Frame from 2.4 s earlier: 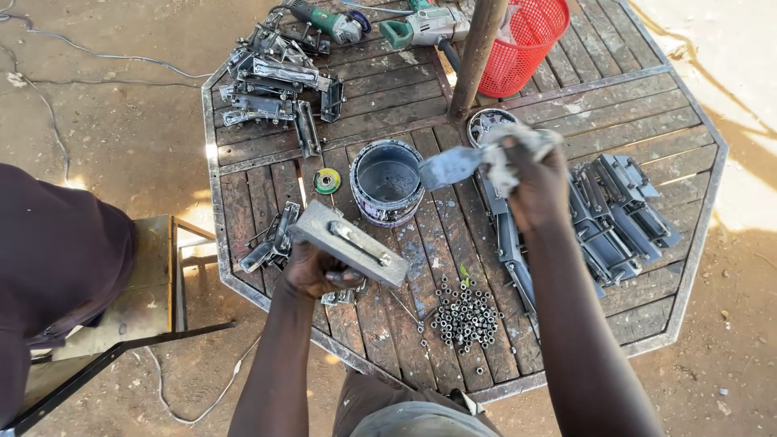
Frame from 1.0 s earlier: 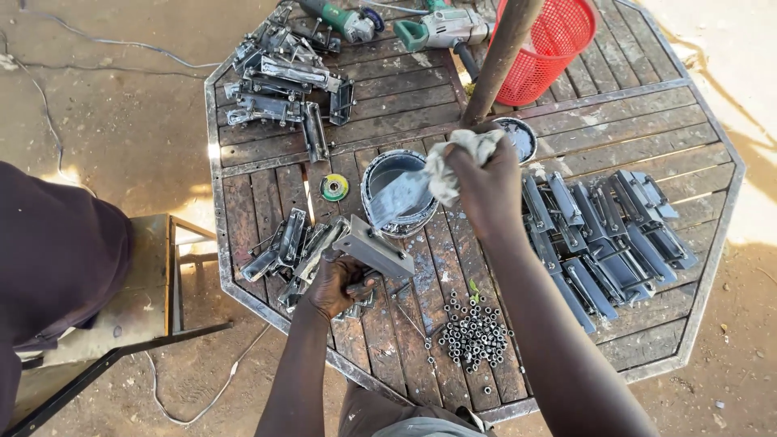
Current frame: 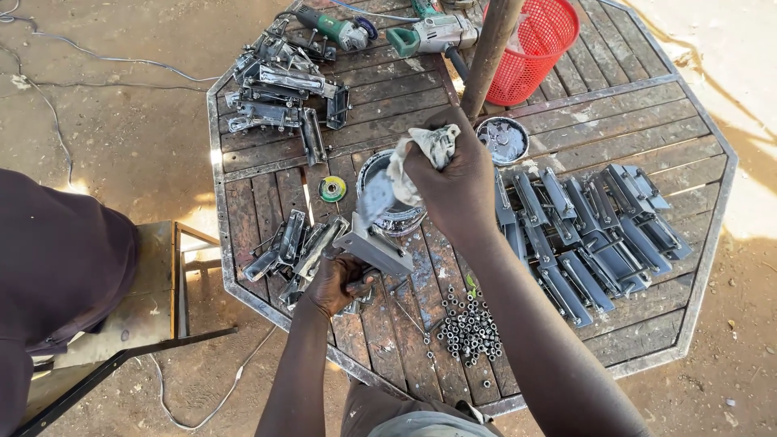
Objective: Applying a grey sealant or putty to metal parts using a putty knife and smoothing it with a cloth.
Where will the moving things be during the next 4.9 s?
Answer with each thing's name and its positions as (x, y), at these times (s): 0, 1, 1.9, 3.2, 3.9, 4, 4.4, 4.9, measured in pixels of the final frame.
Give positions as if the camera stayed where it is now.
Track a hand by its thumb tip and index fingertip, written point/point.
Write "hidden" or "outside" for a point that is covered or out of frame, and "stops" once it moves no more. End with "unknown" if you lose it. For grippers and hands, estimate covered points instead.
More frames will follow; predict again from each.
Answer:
paint brush with rag-wrapped handle: (403, 177) (401, 180) (435, 200) (469, 250) (486, 250) (482, 233) (502, 275) (509, 262)
metal bracket with bolts: (375, 248) (376, 248) (367, 234) (370, 223) (376, 231) (387, 234) (382, 245) (387, 255)
left hand: (339, 243)/(373, 267) (342, 240)/(376, 265) (329, 229)/(369, 249) (329, 230)/(380, 250) (336, 238)/(384, 258) (344, 240)/(390, 262) (342, 245)/(383, 270) (344, 254)/(377, 271)
right hand: (421, 152)/(423, 142) (417, 145)/(427, 134) (455, 180)/(460, 178) (491, 242)/(499, 241) (509, 248)/(522, 250) (510, 230)/(524, 234) (528, 268)/(539, 270) (540, 258)/(544, 260)

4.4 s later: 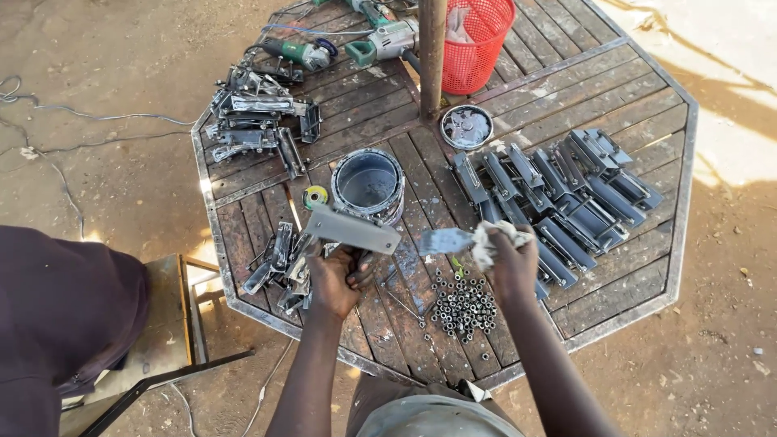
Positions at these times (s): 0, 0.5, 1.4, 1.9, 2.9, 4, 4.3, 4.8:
paint brush with rag-wrapped handle: (469, 242) (472, 227) (469, 223) (467, 300) (484, 307) stops
metal bracket with bolts: (352, 231) (359, 242) (363, 210) (348, 236) (371, 240) (384, 247) (386, 246) (397, 251)
left hand: (314, 236)/(357, 254) (319, 244)/(353, 256) (329, 206)/(333, 222) (316, 214)/(345, 249) (345, 224)/(364, 262) (349, 225)/(367, 261) (355, 222)/(370, 263) (373, 232)/(383, 274)
right hand: (488, 230)/(499, 230) (495, 217)/(500, 219) (491, 216)/(502, 221) (479, 309)/(495, 313) (410, 254)/(409, 249) (396, 263)/(394, 259) (399, 261)/(398, 257) (385, 268)/(403, 262)

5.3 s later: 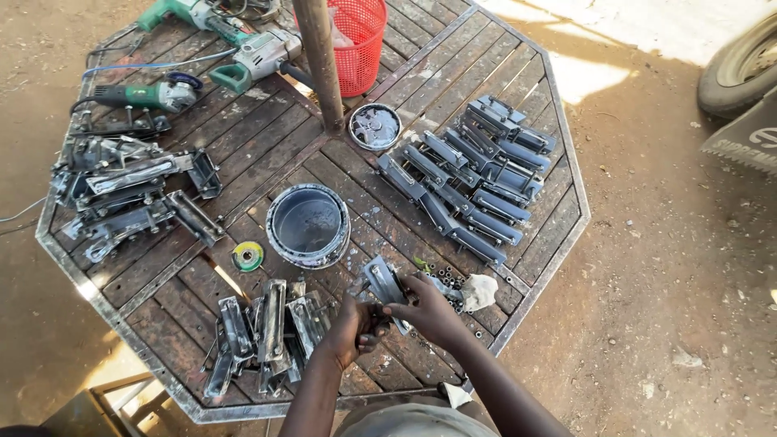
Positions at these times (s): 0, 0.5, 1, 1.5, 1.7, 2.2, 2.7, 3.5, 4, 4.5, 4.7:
paint brush with rag-wrapped handle: (464, 293) (464, 293) (464, 293) (464, 293) (441, 288) (444, 287) (420, 272) (432, 320) (405, 327) (401, 306) (408, 333)
metal bracket with bolts: (385, 288) (410, 216) (409, 147) (414, 155) stops
metal bracket with bolts: (305, 328) (305, 328) (305, 328) (305, 328) (305, 328) (305, 328) (305, 328) (300, 320) (317, 303) (375, 313) (377, 320)
left hand: (346, 280)/(385, 317) (368, 250)/(404, 271) (370, 259)/(381, 269) (368, 267)/(376, 281) (374, 277)/(386, 285) (364, 307)/(374, 315) (318, 328)/(319, 334) (320, 337)/(300, 339) (334, 313)/(319, 308) (365, 302)/(371, 313) (382, 313)/(376, 311)
right hand: (384, 309)/(396, 278) (417, 223)/(420, 216) (405, 146)/(421, 145) (441, 219)/(443, 222) (444, 293)/(448, 277) (453, 300)/(456, 290) (424, 286)/(424, 266) (439, 298)/(436, 294) (384, 317)/(388, 325) (380, 332)/(390, 308) (387, 338)/(394, 307)

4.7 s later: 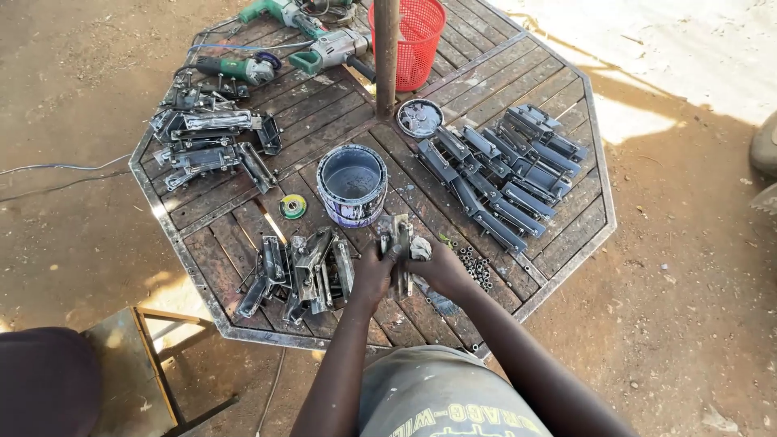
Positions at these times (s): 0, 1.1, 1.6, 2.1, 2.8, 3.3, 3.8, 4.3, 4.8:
paint brush with rag-wrapped handle: (425, 273) (408, 258) (429, 278) (431, 255) (387, 154) (367, 142) (342, 169) (340, 165) (340, 175)
metal bracket with bolts: (399, 252) (385, 242) (348, 266) (347, 264) (338, 228) (320, 203) (289, 190) (284, 195) (273, 197)
left hand: (405, 245)/(400, 249) (383, 248)/(386, 248) (347, 266)/(346, 263) (352, 262)/(350, 256) (333, 236)/(330, 240) (319, 210)/(325, 219) (301, 213)/(299, 216) (291, 210)/(280, 221) (282, 214)/(272, 222)
right hand: (406, 271)/(416, 251) (397, 269)/(405, 245) (406, 275)/(407, 264) (429, 222)/(423, 238) (389, 151)/(391, 159) (360, 151)/(361, 150) (342, 177)/(345, 176) (338, 172)/(341, 167) (337, 182)/(355, 188)

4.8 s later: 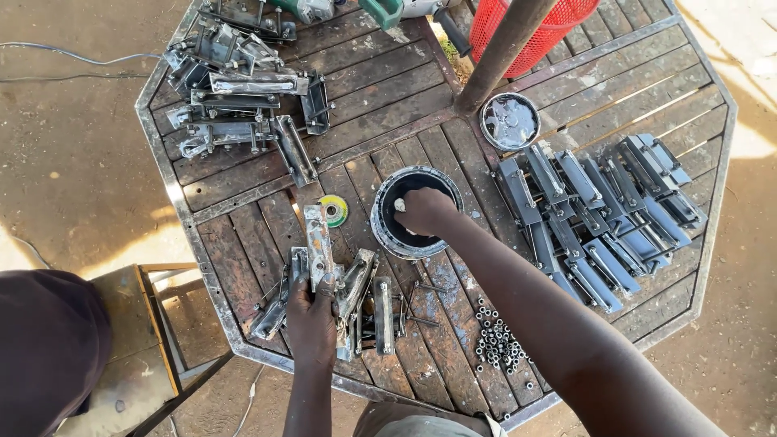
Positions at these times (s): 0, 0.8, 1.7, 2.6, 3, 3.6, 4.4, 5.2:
paint brush with rag-wrapped handle: (402, 206) (419, 210) (440, 228) (500, 199) (489, 204) (471, 205) (521, 184) (536, 198)
metal bracket with bolts: (318, 246) (321, 242) (336, 245) (372, 244) (389, 235) (412, 222) (414, 225) (415, 216)
left hand: (328, 277)/(310, 268) (325, 276)/(310, 269) (336, 282)/(330, 269) (357, 277)/(356, 269) (362, 264)/(369, 257) (373, 239)/(382, 230) (365, 237)/(365, 225) (360, 234)/(365, 230)
right hand: (395, 212)/(415, 220) (407, 209)/(427, 203) (429, 234)/(431, 213) (509, 196)/(511, 192) (503, 192)/(499, 191) (477, 197)/(482, 193) (524, 186)/(528, 187) (542, 188)/(542, 194)

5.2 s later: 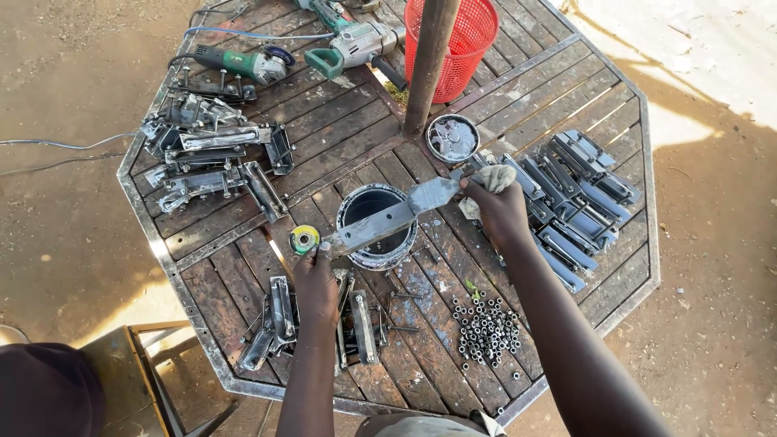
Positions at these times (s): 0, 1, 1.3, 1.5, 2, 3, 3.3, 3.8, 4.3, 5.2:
paint brush with rag-wrapped handle: (455, 187) (415, 211) (474, 188) (441, 194) (509, 192) (442, 220) (471, 219) (505, 193) (479, 208) (490, 207)
metal bracket with bolts: (371, 228) (373, 229) (379, 230) (387, 224) (378, 230) (399, 218) (404, 231) (417, 224) (424, 212) (416, 196)
left hand: (324, 252)/(329, 248) (351, 232)/(356, 224) (334, 245)/(338, 239) (345, 239)/(351, 234) (344, 260)/(340, 265) (373, 237)/(375, 250) (371, 251)/(366, 267) (385, 244)/(376, 261) (388, 233)/(382, 252) (387, 220)/(386, 233)
right hand: (457, 178)/(460, 183) (413, 204)/(417, 199) (481, 184)/(479, 182) (442, 195)/(446, 189) (514, 188)/(512, 185) (435, 244)/(444, 233) (476, 213)/(472, 208) (511, 190)/(509, 184) (489, 207)/(485, 196) (501, 206)/(496, 195)

